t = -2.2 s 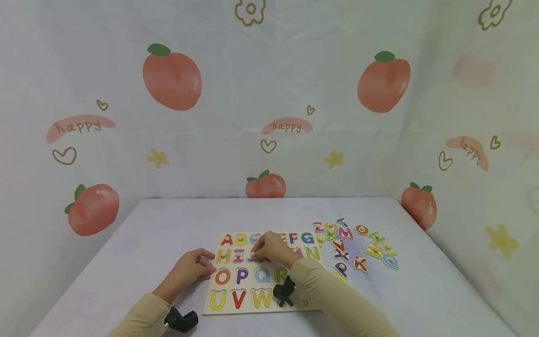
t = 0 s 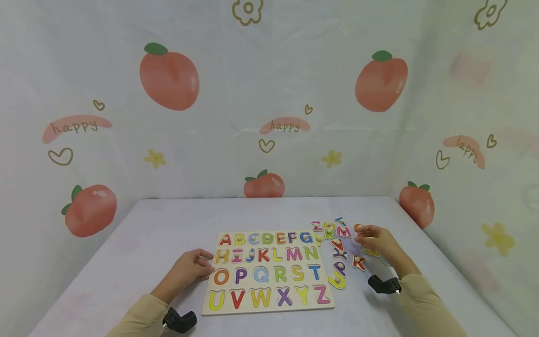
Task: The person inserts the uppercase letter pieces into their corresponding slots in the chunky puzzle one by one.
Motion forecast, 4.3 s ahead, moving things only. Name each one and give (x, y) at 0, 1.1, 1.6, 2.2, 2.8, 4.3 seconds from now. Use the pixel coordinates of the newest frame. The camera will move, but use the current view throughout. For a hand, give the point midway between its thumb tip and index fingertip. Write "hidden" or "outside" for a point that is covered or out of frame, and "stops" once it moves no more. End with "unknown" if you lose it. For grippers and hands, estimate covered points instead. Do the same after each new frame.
red letter K piece: (358, 262) (358, 262) (338, 245) (285, 239) (264, 253) (263, 255)
right hand: (355, 237) (355, 264) (334, 246) (282, 241) (258, 253) (297, 230)

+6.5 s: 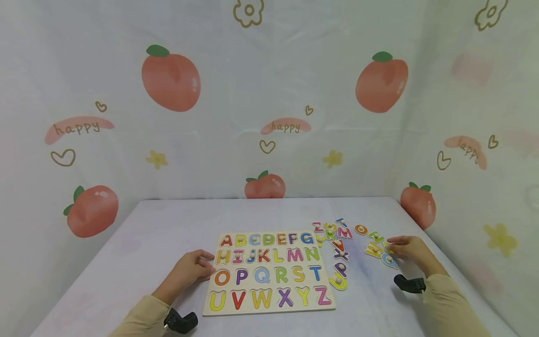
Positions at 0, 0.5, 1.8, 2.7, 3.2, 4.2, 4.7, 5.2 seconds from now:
yellow letter L piece: (389, 250) (390, 246) (281, 249) (277, 256) stops

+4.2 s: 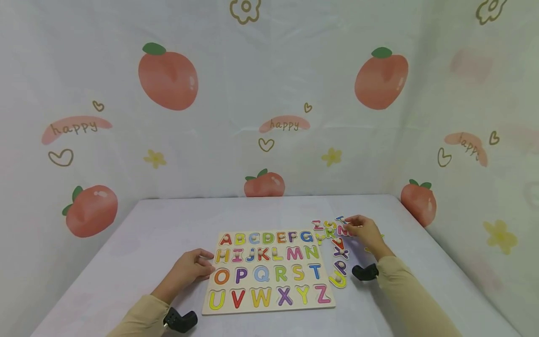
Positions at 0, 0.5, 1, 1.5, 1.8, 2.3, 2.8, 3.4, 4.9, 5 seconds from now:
pink letter M piece: (343, 230) (343, 230) (343, 230) (334, 218) (315, 224) (294, 247) (292, 252) stops
right hand: (344, 225) (342, 231) (343, 231) (333, 219) (314, 225) (293, 248) (290, 254) (291, 252) (378, 229) (378, 233)

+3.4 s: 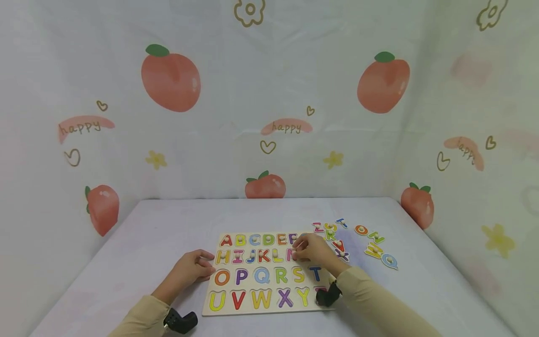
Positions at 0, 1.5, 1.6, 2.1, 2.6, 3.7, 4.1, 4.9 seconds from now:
green letter N piece: (376, 238) (376, 238) (376, 238) (374, 235) (348, 218) (310, 254) stops
right hand: (291, 254) (378, 232) (378, 236) (376, 237) (349, 218) (309, 255) (309, 255) (312, 251)

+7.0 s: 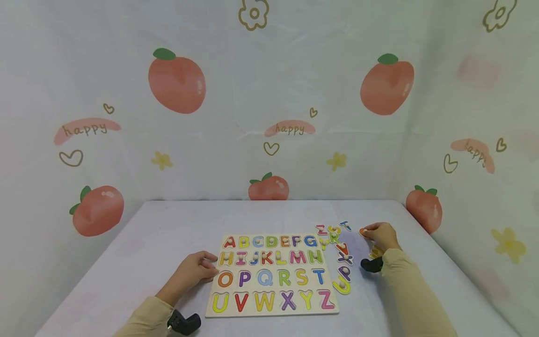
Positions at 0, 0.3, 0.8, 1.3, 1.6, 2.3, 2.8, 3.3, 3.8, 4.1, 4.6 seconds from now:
orange letter O piece: (365, 232) (360, 225) (317, 220) (257, 248) (237, 264) (223, 279) stops
right hand: (365, 234) (359, 226) (314, 221) (254, 251) (232, 267) (218, 282) (218, 283) (243, 260) (320, 232) (354, 228) (378, 234)

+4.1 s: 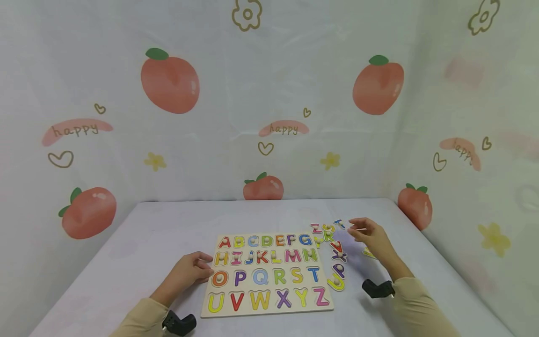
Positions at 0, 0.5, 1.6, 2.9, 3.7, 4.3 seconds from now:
purple letter P piece: (339, 271) (339, 271) (339, 268) (275, 251) (239, 274) (238, 277)
right hand: (348, 226) (371, 232) (337, 272) (273, 253) (237, 275) (236, 280)

